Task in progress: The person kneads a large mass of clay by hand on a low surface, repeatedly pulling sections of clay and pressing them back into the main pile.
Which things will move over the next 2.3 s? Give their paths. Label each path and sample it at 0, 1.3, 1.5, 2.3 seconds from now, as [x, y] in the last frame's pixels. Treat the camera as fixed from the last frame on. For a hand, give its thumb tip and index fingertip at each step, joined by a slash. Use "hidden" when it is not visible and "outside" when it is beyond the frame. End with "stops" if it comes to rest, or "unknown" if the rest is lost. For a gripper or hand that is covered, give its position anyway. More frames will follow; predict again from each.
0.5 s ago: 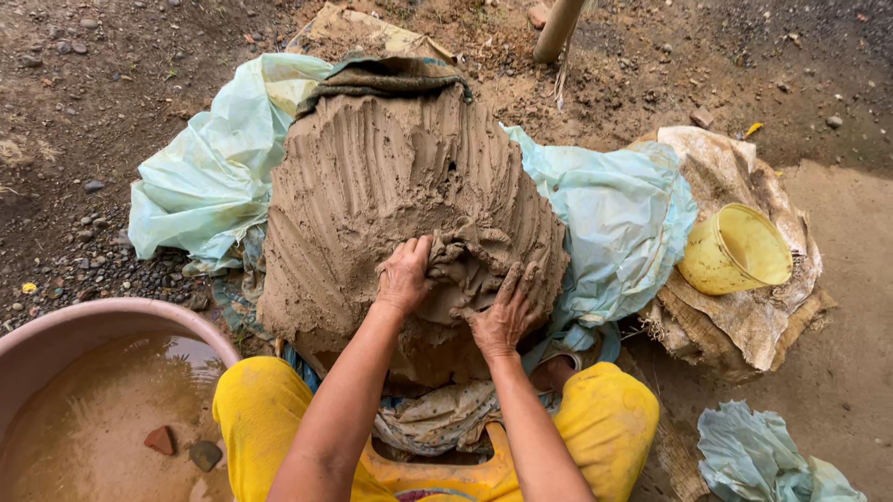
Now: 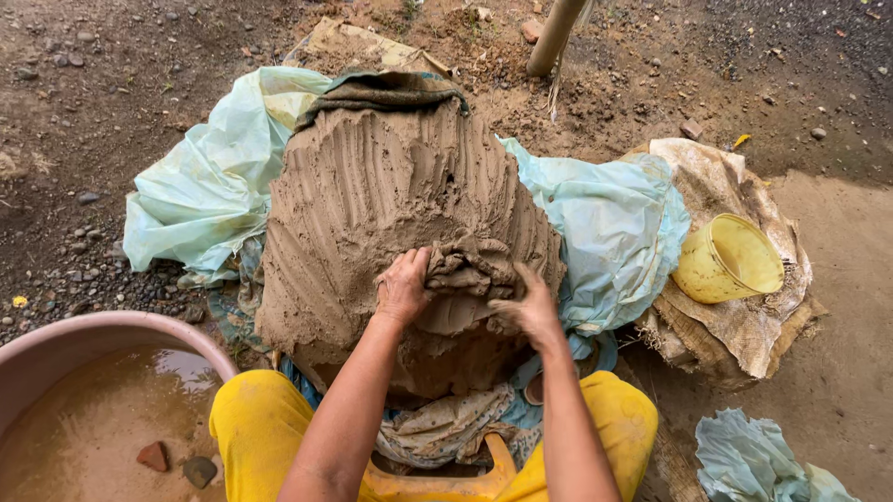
lump of brown clay: [470, 268] outside outside hidden
left hand: [413, 277]/[426, 245] [777, 458]/[892, 456] outside [383, 261]/[376, 210]
right hand: [491, 298]/[528, 261] outside outside outside

